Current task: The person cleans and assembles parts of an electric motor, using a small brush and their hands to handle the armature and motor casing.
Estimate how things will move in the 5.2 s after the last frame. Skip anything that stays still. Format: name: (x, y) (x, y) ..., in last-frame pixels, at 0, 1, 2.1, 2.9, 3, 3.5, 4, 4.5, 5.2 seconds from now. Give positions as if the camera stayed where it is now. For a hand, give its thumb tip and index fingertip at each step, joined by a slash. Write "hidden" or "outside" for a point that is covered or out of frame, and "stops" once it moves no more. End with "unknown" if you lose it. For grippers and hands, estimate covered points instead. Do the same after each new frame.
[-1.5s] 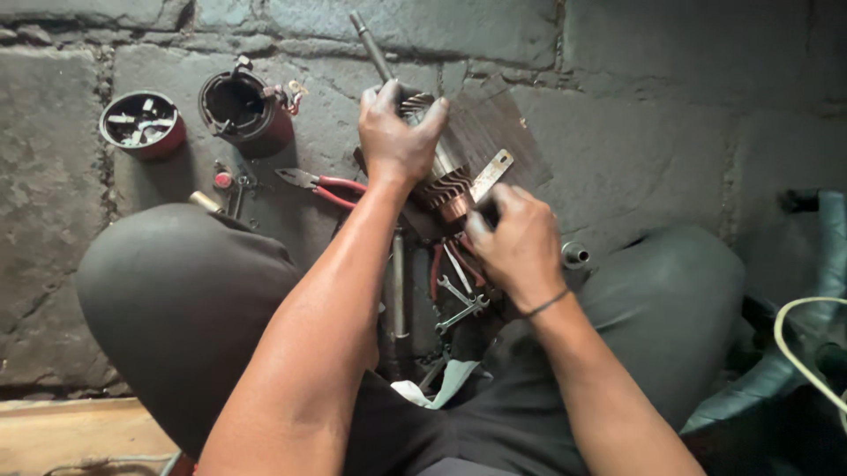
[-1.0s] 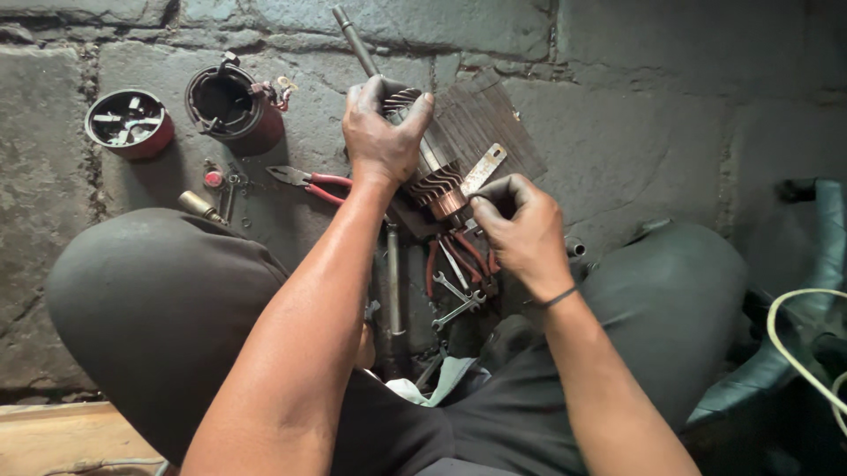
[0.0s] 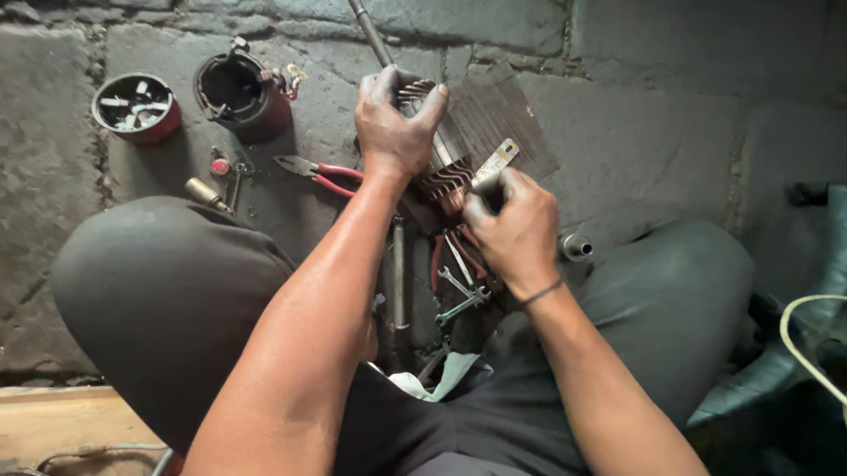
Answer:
small dark piece of sandpaper: (488, 197) (525, 204) (488, 194) (502, 201) (495, 204) (488, 203) (519, 191) (523, 191) (481, 213)
left hand: (442, 90)/(414, 88) (438, 94)/(413, 93) (426, 91)/(410, 92) (424, 89)/(408, 91) (424, 89)/(408, 91) (424, 87)/(410, 88) (430, 91)/(410, 93) (451, 76)/(432, 76) (449, 73)/(435, 67)
right hand: (469, 196)/(483, 192) (503, 206)/(508, 203) (469, 196)/(477, 196) (492, 197)/(489, 187) (489, 204)/(480, 189) (489, 210)/(473, 188) (509, 192)/(502, 182) (508, 188)/(503, 178) (513, 207)/(488, 181)

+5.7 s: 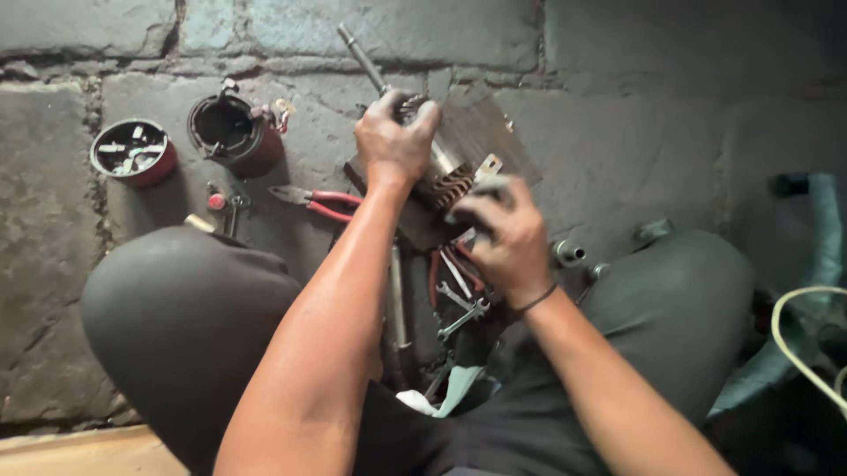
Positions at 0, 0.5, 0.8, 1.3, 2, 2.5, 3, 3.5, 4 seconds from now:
small dark piece of sandpaper: (474, 219) (499, 190) (496, 192) (473, 203) (481, 200) (482, 200) (484, 191) (529, 185) (487, 218)
left hand: (431, 96)/(419, 93) (427, 101)/(420, 97) (422, 100)/(408, 100) (425, 99)/(399, 108) (422, 98)/(401, 106) (420, 101)/(397, 110) (420, 95)/(398, 107) (416, 104)/(389, 116) (421, 103)/(395, 114)
right hand: (499, 215)/(476, 190) (502, 191)/(486, 172) (485, 190)/(481, 178) (457, 196)/(468, 187) (467, 195)/(463, 189) (468, 192)/(466, 189) (473, 193)/(465, 184) (509, 177)/(505, 175) (473, 205)/(474, 197)

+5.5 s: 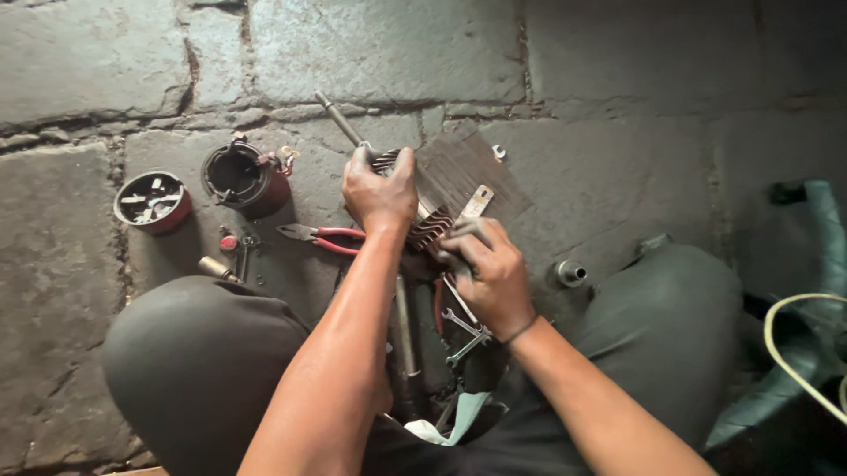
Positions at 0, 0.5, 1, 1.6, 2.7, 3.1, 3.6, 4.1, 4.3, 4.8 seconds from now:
small dark piece of sandpaper: (458, 258) (457, 260) (454, 262) (465, 273) (454, 266) (454, 283) (451, 287) (458, 279) (530, 237) (495, 242)
right hand: (451, 259)/(449, 248) (451, 260)/(450, 248) (453, 258)/(448, 246) (447, 262)/(446, 253) (454, 264)/(448, 248) (454, 279)/(445, 265) (453, 281)/(442, 269) (457, 278)/(455, 267) (527, 228)/(524, 227) (513, 215)/(495, 220)

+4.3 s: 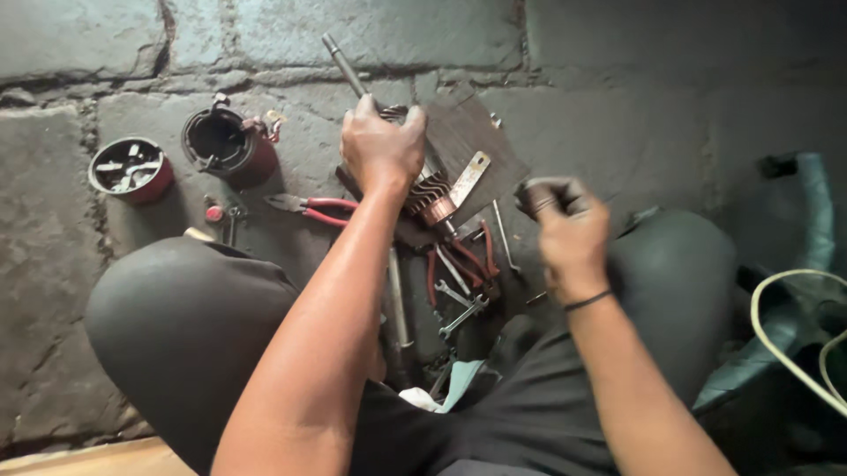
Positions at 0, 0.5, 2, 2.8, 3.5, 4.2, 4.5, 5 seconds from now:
small dark piece of sandpaper: (532, 200) (496, 208) (454, 227) (479, 219) (453, 238) (458, 241) (463, 225) (452, 234)
left hand: (414, 111)/(380, 116) (410, 110)/(386, 124) (430, 116)/(399, 98) (421, 102)/(401, 114) (419, 99)/(398, 119) (417, 101)/(400, 120) stops
right hand: (529, 190)/(526, 190) (514, 179)/(496, 185) (437, 229)/(439, 246) (466, 213)/(459, 200) (444, 230)/(442, 211) (443, 227)/(441, 214) (451, 218)/(448, 205) (446, 233)/(443, 216)

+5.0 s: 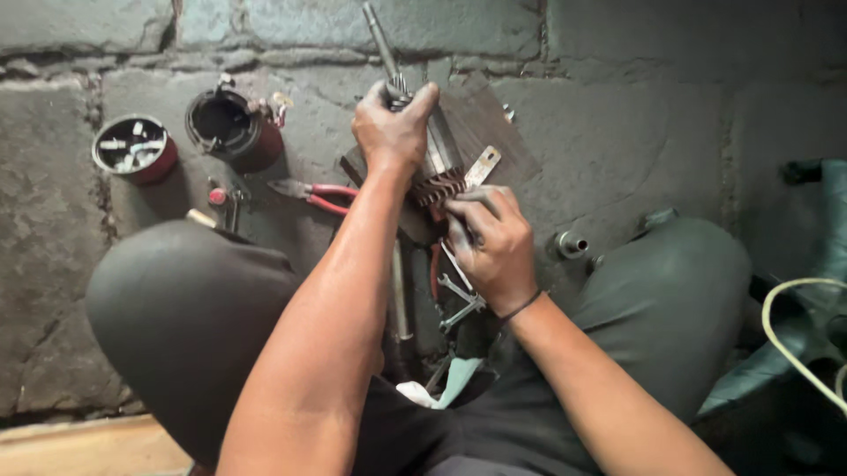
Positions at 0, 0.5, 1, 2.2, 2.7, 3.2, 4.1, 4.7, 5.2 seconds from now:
small dark piece of sandpaper: (463, 225) (461, 231) (465, 225) (471, 223) (480, 227) (489, 223) (487, 222) (469, 233) (467, 235)
left hand: (433, 91)/(412, 111) (437, 87)/(418, 100) (435, 88)/(417, 92) (431, 91)/(409, 108) (430, 92)/(409, 115) (433, 89)/(411, 108) (449, 91)/(418, 96) (438, 90)/(414, 101) (441, 91)/(416, 93)
right hand: (457, 224)/(455, 206) (452, 233)/(451, 212) (457, 229)/(456, 211) (460, 222)/(460, 209) (469, 221)/(463, 208) (482, 227)/(478, 227) (480, 217)/(480, 198) (461, 228)/(460, 213) (459, 232)/(453, 214)

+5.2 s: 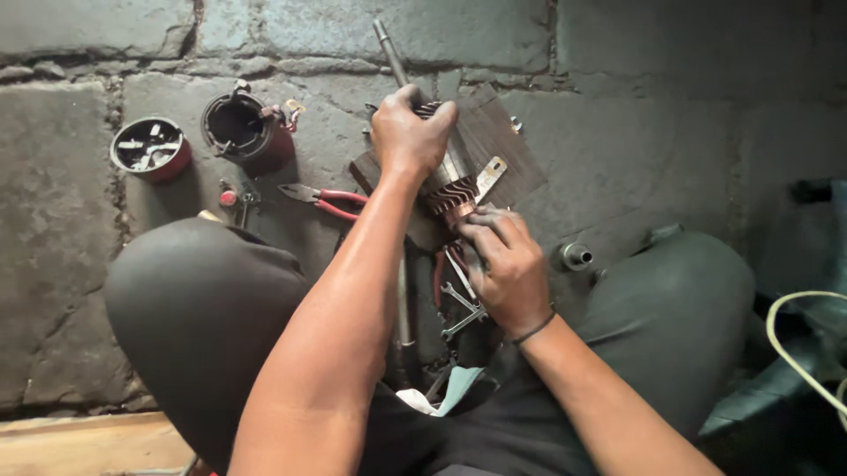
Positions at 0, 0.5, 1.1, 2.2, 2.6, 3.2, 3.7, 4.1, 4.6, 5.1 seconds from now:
small dark piece of sandpaper: (471, 243) (470, 240) (507, 221) (482, 211) (469, 231) (473, 233) (470, 227) (478, 234) (479, 231) (486, 221)
left hand: (449, 101)/(424, 103) (444, 102)/(423, 110) (448, 106)/(423, 111) (458, 99)/(427, 89) (463, 120)/(436, 114) (464, 118)/(433, 113) (461, 114)/(434, 113) (460, 108)/(434, 105) (454, 105)/(432, 103) (453, 108)/(432, 108)
right hand: (463, 240)/(458, 222) (463, 235)/(460, 216) (508, 218)/(505, 213) (475, 208)/(476, 191) (461, 234)/(465, 208) (467, 233)/(466, 210) (462, 229)/(465, 214) (467, 226)/(470, 212) (468, 218)/(473, 206) (471, 214)/(472, 203)

